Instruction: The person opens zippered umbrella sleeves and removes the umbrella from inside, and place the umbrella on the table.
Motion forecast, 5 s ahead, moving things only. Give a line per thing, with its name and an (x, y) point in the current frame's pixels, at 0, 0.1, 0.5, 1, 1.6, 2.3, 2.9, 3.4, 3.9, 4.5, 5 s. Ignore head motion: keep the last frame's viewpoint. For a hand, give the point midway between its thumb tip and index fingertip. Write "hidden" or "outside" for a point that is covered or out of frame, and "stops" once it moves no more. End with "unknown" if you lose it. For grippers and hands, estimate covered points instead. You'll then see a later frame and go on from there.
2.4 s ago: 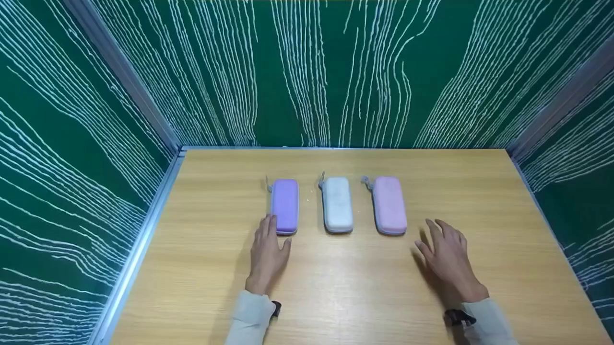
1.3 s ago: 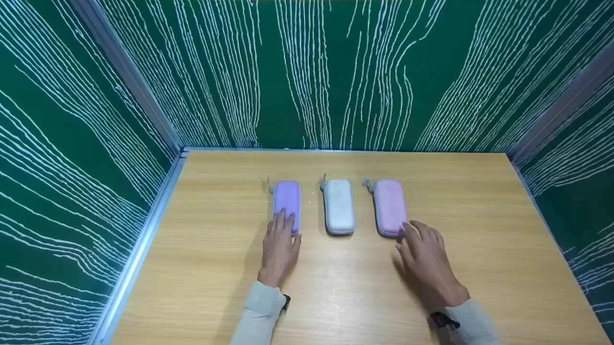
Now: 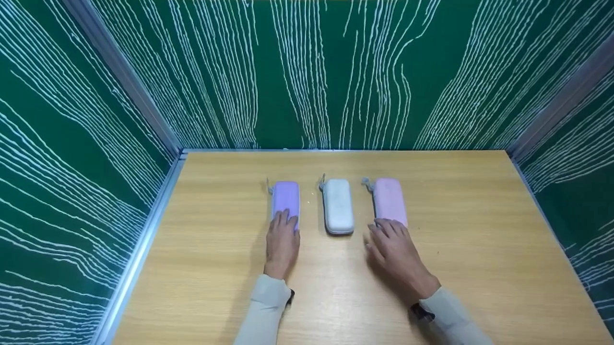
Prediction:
right hand: (381, 232) (379, 233) (371, 231) (361, 229) (350, 224) (344, 222) (339, 215) (338, 213) (336, 212) stops

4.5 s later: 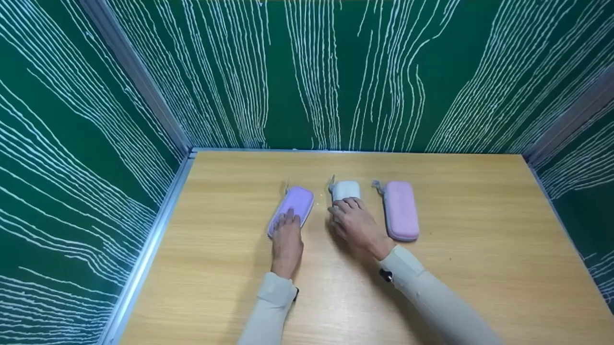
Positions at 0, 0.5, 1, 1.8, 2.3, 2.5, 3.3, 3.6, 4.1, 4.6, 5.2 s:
left hand: (308, 224) (307, 224) (305, 223) (300, 223) (302, 224) (303, 219) (301, 220) (300, 221) (298, 223) stops
right hand: (343, 213) (343, 212) (342, 212) (341, 214) (341, 215) (338, 214) (334, 206) (333, 204) (329, 199) (323, 198) (323, 202)

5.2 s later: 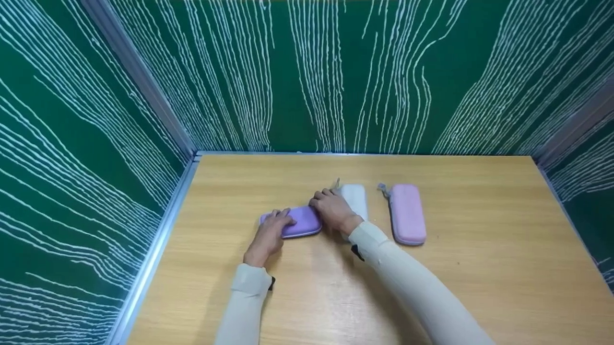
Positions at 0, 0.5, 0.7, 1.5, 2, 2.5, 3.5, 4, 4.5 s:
right hand: (327, 205) (326, 207) (325, 208) (326, 207) (330, 208) (334, 209) (340, 217) (340, 221) (341, 224)

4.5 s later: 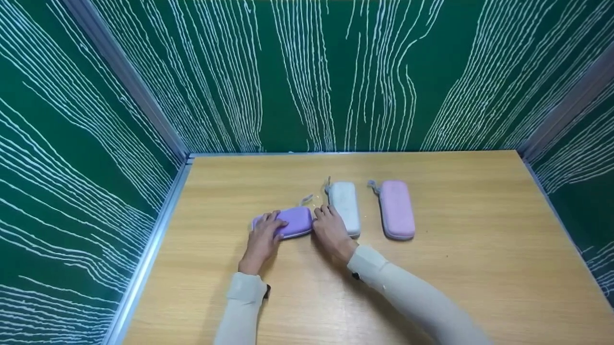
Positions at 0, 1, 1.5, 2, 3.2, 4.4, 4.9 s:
right hand: (333, 221) (332, 223) (330, 223) (329, 223) (326, 225) stops

